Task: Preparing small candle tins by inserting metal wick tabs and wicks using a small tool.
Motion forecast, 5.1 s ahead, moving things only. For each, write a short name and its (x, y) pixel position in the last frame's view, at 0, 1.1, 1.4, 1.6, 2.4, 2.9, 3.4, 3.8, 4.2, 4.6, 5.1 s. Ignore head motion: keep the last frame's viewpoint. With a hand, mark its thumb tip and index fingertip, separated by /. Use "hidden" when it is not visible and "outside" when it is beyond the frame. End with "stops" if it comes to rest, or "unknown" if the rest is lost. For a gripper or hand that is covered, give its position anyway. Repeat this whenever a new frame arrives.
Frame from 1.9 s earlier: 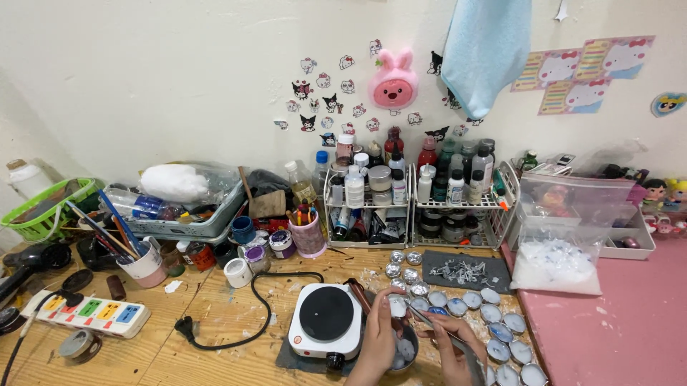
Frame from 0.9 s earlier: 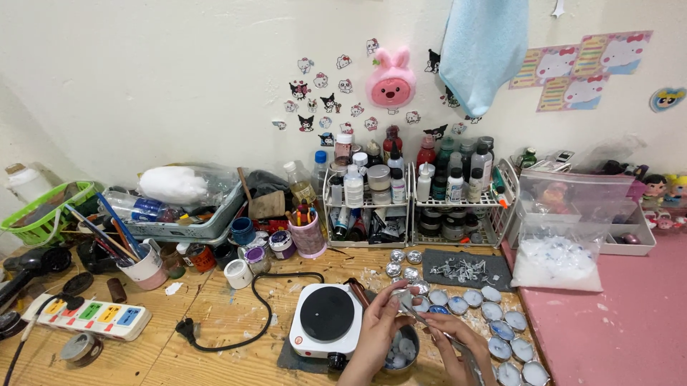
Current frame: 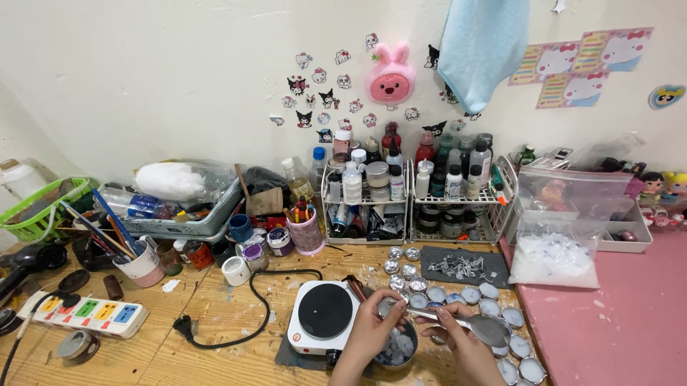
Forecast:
metal spoon: (462, 324) (455, 330) (452, 342) (440, 368) (417, 355) stops
small foil candle tin: (389, 309) (384, 314) (381, 310) (377, 301) (415, 314) (416, 315) stops
left hand: (403, 303)/(403, 301) (388, 308)/(393, 304) (378, 299)/(382, 291) (376, 292)/(380, 286) (419, 315)/(419, 307) (413, 312)/(415, 303) (411, 309)/(411, 303) (408, 307)/(406, 307) (411, 304)/(409, 305) (413, 314)/(406, 315) (405, 307)/(400, 315)
right hand: (444, 311)/(435, 315) (461, 309)/(445, 326) (440, 330)/(444, 330) (436, 365)/(427, 351) (430, 324)/(426, 309) (425, 324)/(422, 309) (429, 322)/(426, 310) (426, 324)/(423, 314) (429, 322)/(427, 312) stops

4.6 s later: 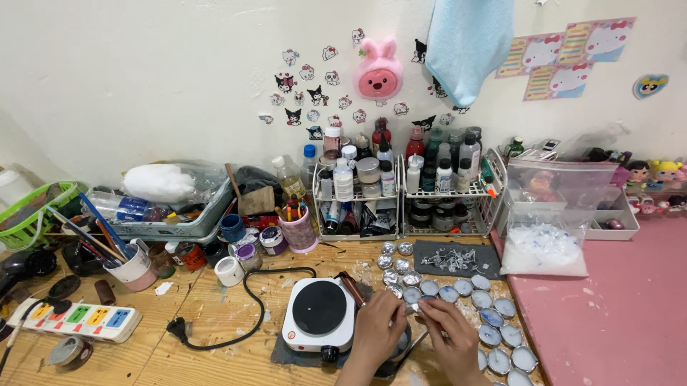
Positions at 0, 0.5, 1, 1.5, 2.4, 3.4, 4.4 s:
small foil candle tin: (413, 307) (413, 309) (407, 308) (411, 305) (413, 308) (426, 299) (418, 305)
left hand: (405, 308)/(398, 308) (397, 300)/(393, 308) (383, 295)/(390, 304) (402, 302)/(397, 309) (384, 296)/(390, 304) (388, 319)/(382, 307) (405, 311)/(411, 296)
right hand: (425, 315)/(420, 300) (426, 312)/(423, 303) (422, 310)/(420, 294) (422, 310)/(420, 299) (429, 310)/(423, 314) (440, 296)/(439, 305) (431, 305)/(428, 306)

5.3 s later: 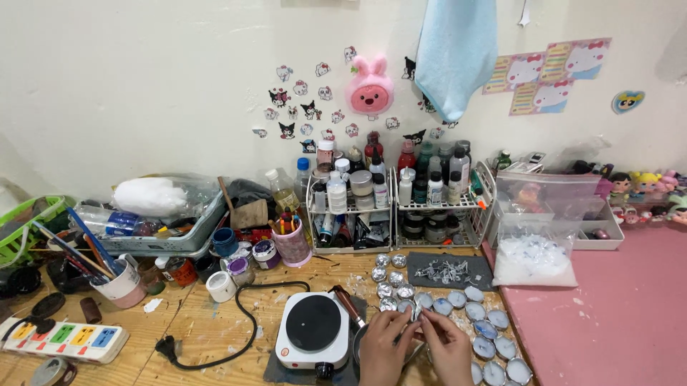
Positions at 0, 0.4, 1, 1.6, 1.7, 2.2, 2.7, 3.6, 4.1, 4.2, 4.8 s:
small foil candle tin: hidden hidden hidden (455, 349) (455, 349) (449, 347) (462, 346) (415, 331) stops
small foil candle tin: (435, 367) (435, 367) (435, 367) (435, 367) (435, 367) (435, 367) (435, 367) (435, 367) (433, 364) (436, 361) (440, 349)
left hand: (413, 328)/(409, 311) (417, 336)/(404, 310) (412, 336)/(406, 315) (414, 334)/(411, 321) (418, 339)/(416, 326) (419, 341)/(416, 327) (419, 344)/(417, 330) (410, 340)/(408, 325) (423, 378)/(424, 359) (429, 373)/(422, 356) (445, 358)/(443, 334)
right hand: (425, 324)/(422, 313) (415, 328)/(412, 315) (419, 330)/(416, 321) (472, 269)/(477, 254) (464, 294)/(464, 282) (433, 355)/(440, 333) (448, 359)/(446, 341) (413, 341)/(413, 317) (466, 354)/(464, 333) (476, 375)/(468, 349) (470, 373)/(469, 360)

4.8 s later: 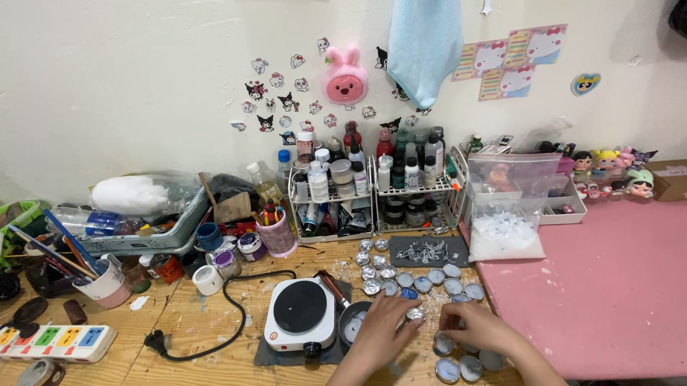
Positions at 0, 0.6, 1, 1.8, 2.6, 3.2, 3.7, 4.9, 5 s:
metal spoon: (387, 334) (387, 334) (406, 323) (446, 300) (405, 313) (412, 304) (413, 296) stops
candle tin with pale wax: (443, 343) (381, 289) (373, 285) (363, 281) (360, 287) (361, 294) (365, 301) (363, 281) (363, 281)
left hand: (421, 324)/(419, 303) (392, 304)/(379, 279) (386, 298)/(373, 275) (377, 291)/(368, 267) (350, 279)/(366, 282) (353, 285)/(371, 293) (349, 289)/(369, 293) (355, 281)/(369, 282) (354, 280)/(370, 282)
right hand: (446, 338)/(446, 327) (406, 315)/(405, 310) (405, 342)/(405, 337) (419, 304)/(412, 302) (385, 304)/(385, 297) (390, 302)/(386, 302) (392, 297)/(388, 302) (390, 295)/(389, 292) (391, 294)/(390, 294)

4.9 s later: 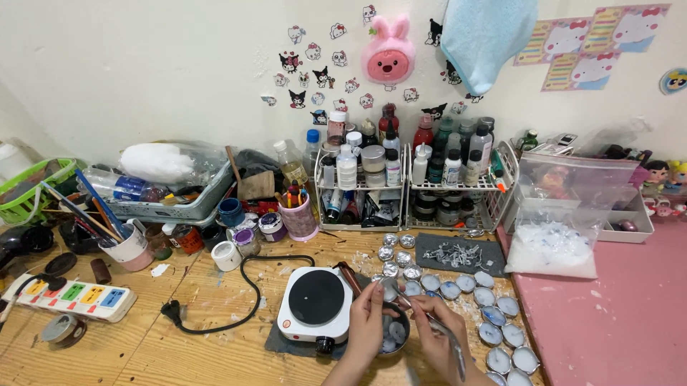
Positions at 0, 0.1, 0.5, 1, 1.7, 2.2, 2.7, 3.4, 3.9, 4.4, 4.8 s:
metal spoon: (440, 327) (442, 324) (444, 316) (448, 311) (446, 313) (449, 312) (444, 329) (443, 316) (446, 314) stops
candle tin with pale wax: (389, 291) (389, 291) (389, 295) (396, 296) (393, 294) (392, 291) (392, 288) (387, 300) (392, 300) (387, 302) (390, 307)
left hand: (380, 287)/(394, 289) (379, 287)/(395, 290) (383, 286)/(393, 301) (391, 295)/(396, 296) (386, 291)/(395, 289) (383, 286)/(397, 279) (385, 287)/(391, 278) (379, 291)/(393, 292) (390, 298)/(398, 293) (379, 293)/(393, 296) (381, 295)/(397, 304)
right hand: (417, 308)/(415, 304) (418, 307)/(416, 306) (420, 305)/(415, 309) (427, 302)/(421, 306) (423, 303)/(417, 304) (437, 293)/(421, 299) (424, 307)/(416, 301) (426, 302)/(412, 304) (432, 300)/(418, 302) (427, 302)/(416, 305) (427, 303)/(415, 309)

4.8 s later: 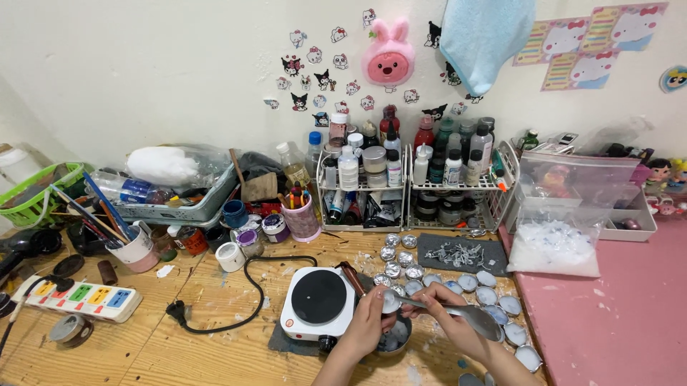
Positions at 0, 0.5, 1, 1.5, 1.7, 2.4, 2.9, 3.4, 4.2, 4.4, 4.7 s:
metal spoon: (449, 310) (452, 307) (452, 303) (457, 306) (456, 308) (432, 355) (454, 320) (449, 335) (451, 327) (452, 336) (451, 325)
left hand: (381, 290)/(396, 299) (383, 293)/(398, 305) (380, 289)/(396, 304) (376, 283)/(403, 294) (377, 283)/(406, 299) (374, 288)/(401, 295) (388, 289)/(401, 279) (371, 285)/(400, 292) (373, 282)/(403, 296) (376, 284)/(403, 291) (391, 291)/(401, 279)
right hand: (426, 297)/(415, 303) (430, 293)/(419, 304) (432, 291)/(417, 300) (435, 294)/(423, 303) (435, 297)/(422, 303) (408, 330)/(405, 316) (433, 302)/(424, 302) (423, 315)/(421, 312) (421, 313)/(416, 304) (417, 319)/(410, 307) (426, 310)/(417, 296)

